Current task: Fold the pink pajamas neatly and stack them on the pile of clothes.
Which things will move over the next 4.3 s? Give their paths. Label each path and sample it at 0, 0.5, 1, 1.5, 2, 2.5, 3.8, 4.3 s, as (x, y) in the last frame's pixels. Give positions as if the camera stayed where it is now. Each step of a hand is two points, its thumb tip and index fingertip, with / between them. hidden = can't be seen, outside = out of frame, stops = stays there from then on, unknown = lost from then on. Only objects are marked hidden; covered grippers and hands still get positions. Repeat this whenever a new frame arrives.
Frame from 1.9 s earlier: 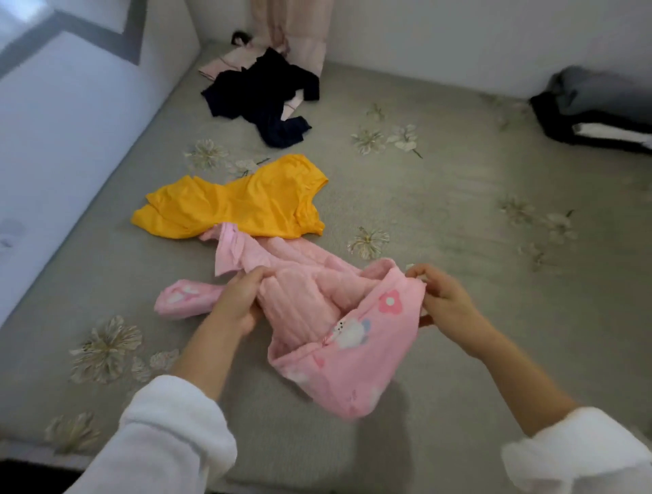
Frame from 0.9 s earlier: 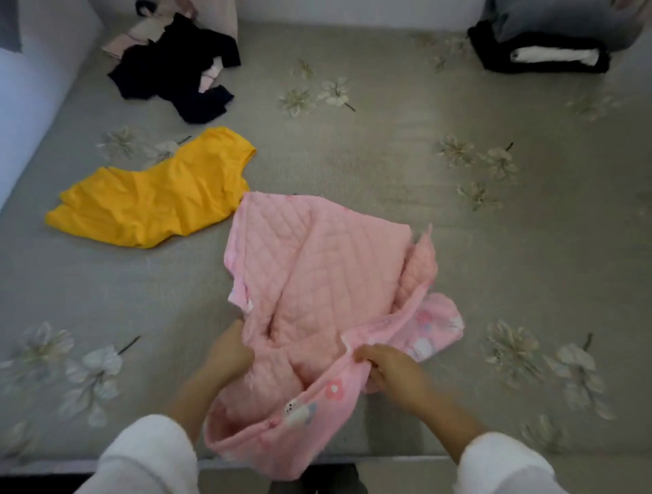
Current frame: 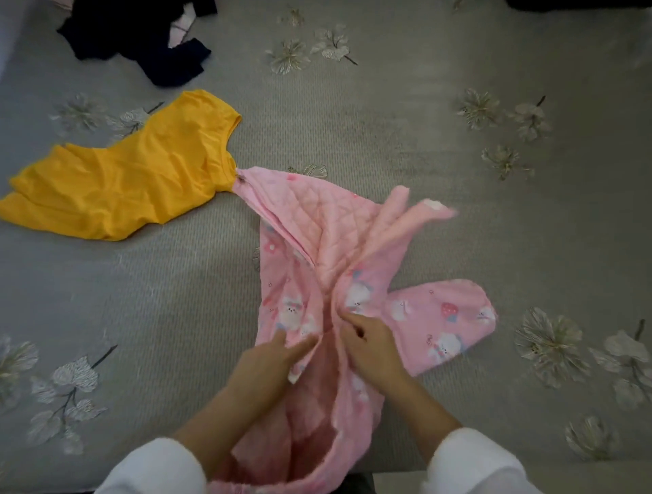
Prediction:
pink quilted pajama top: (328, 311) (326, 311) (331, 307) (329, 297) (326, 296) (327, 300) (316, 301) (307, 304)
left hand: (296, 359)/(320, 325) (258, 293)/(251, 291) (209, 324)/(186, 310) (312, 306)/(311, 277) (304, 273)/(304, 277) (315, 294)/(308, 276) (342, 341)/(332, 311) (246, 325)/(234, 301)
right hand: (343, 326)/(332, 311) (405, 334)/(452, 359) (453, 323)/(488, 323) (344, 304)/(353, 277) (350, 267)/(349, 278) (395, 300)/(390, 295) (334, 291)/(333, 263) (283, 295)/(293, 260)

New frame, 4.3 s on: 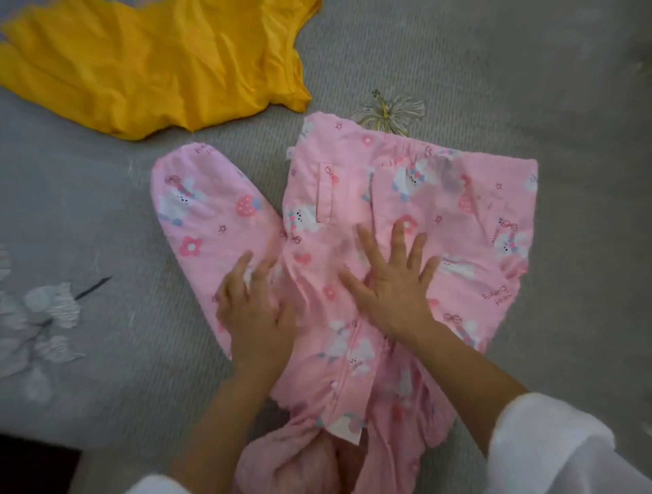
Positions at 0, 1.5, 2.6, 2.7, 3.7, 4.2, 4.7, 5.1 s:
pink quilted pajama top: (372, 290) (388, 271) (391, 281) (389, 281) (405, 240) (401, 231) (429, 286) (422, 273)
left hand: (283, 298)/(270, 260) (393, 242)/(387, 200) (290, 432)/(346, 412) (307, 429)/(346, 404) (390, 301)/(407, 239) (392, 279)/(397, 221) (355, 270)/(366, 283) (306, 191)/(327, 198)
right hand: (341, 269)/(362, 223) (422, 259)/(436, 222) outside/(392, 442) outside/(398, 434) (441, 303)/(436, 260) (415, 389)/(414, 327) (498, 350)/(482, 344) (460, 217)/(476, 200)

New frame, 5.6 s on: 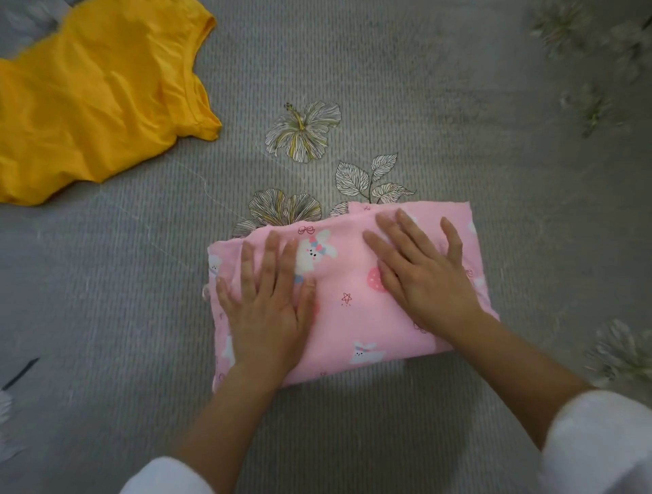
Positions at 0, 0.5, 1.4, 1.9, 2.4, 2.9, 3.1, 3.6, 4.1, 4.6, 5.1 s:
pink quilted pajama top: (348, 290) (347, 293) outside outside outside outside outside outside outside outside outside
left hand: (306, 283)/(288, 244) (289, 265)/(247, 233) outside/(420, 362) outside outside outside outside outside outside outside outside
right hand: (381, 262)/(371, 232) (395, 250)/(464, 212) outside unknown

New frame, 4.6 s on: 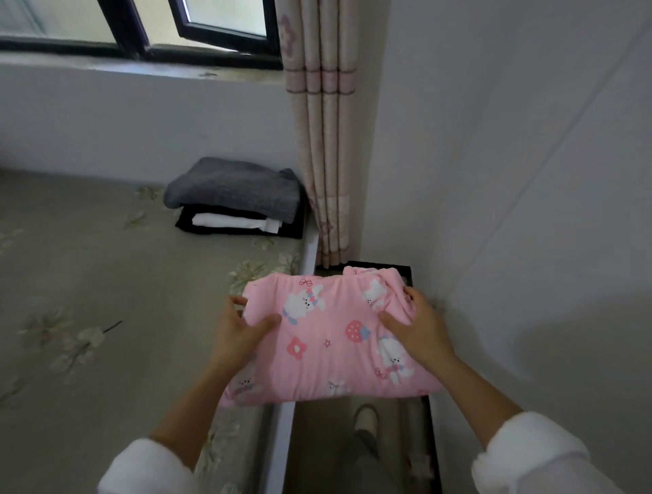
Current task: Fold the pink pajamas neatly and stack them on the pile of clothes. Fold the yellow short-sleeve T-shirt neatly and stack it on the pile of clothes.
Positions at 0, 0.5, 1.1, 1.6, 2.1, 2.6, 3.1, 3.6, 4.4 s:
pink quilted pajama top: (328, 337) (308, 219) (233, 156) (230, 169) (228, 183) (229, 171) (235, 168) (235, 168) hidden
left hand: (278, 317)/(249, 304) (270, 209)/(247, 207) (204, 134)/(191, 126) (207, 150)/(200, 141) (212, 170)/(201, 164) (208, 159)/(198, 154) (211, 171)/(197, 169) (162, 315)/(134, 323) unknown
right hand: (378, 310)/(395, 290) (338, 189)/(345, 180) (262, 144)/(276, 144) (253, 156)/(269, 146) (236, 176)/(236, 166) (238, 164)/(238, 152) (245, 171)/(244, 157) (206, 289)/(184, 269) unknown

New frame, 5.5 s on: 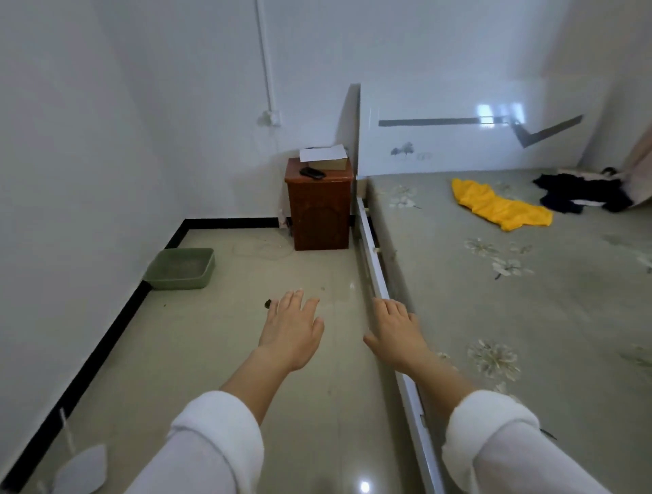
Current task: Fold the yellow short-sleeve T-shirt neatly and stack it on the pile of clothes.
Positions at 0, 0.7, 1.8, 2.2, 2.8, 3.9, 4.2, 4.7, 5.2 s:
yellow short-sleeve T-shirt: (497, 208) (497, 208) (497, 208) (497, 208) (480, 206) (481, 176) (504, 183) (507, 173) (472, 171)
left hand: (320, 312)/(315, 292) (400, 196)/(400, 193) (434, 197)/(435, 197) (442, 205)/(443, 203) (440, 208)/(444, 204) (495, 112)/(496, 113) (490, 150)/(484, 158) (514, 115)/(511, 123) (512, 115)/(515, 120)
right hand: (368, 329)/(374, 298) (420, 213)/(431, 203) (459, 201)/(469, 202) (485, 217)/(496, 214) (466, 216)/(465, 219) (519, 124)/(517, 119) (524, 125)/(520, 120) (536, 117)/(531, 114) (502, 136)/(515, 123)

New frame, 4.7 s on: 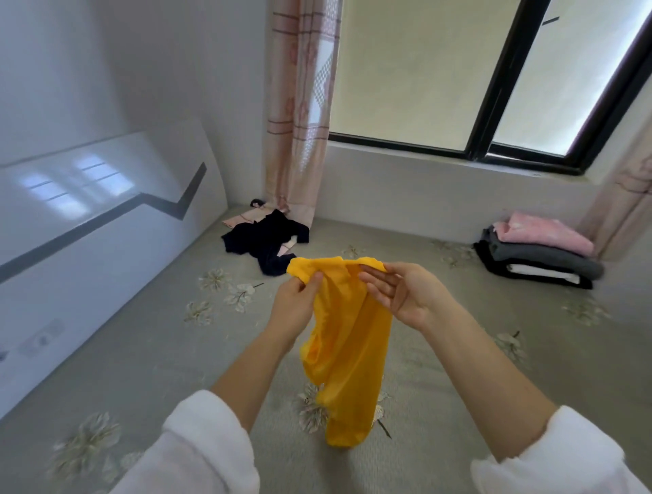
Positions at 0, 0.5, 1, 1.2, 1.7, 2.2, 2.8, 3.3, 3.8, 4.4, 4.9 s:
yellow short-sleeve T-shirt: (346, 341) (301, 381) (335, 351) (350, 344) (357, 360) (345, 347) (352, 248) (330, 346) (327, 423) (319, 417) (320, 422)
left hand: (319, 269)/(323, 283) (354, 289)/(362, 293) (303, 350)/(290, 350) (285, 340)/(276, 343) (308, 281)/(308, 297) (248, 249)/(244, 251) (274, 182)/(279, 186) (243, 367)/(246, 348) outside outside outside
right hand: (379, 268)/(367, 266) (360, 330)/(338, 284) (368, 283)/(368, 264) (405, 266)/(391, 245) (450, 281)/(453, 287) (416, 268)/(443, 275) (467, 244)/(457, 227) (432, 389)/(424, 369) outside outside outside

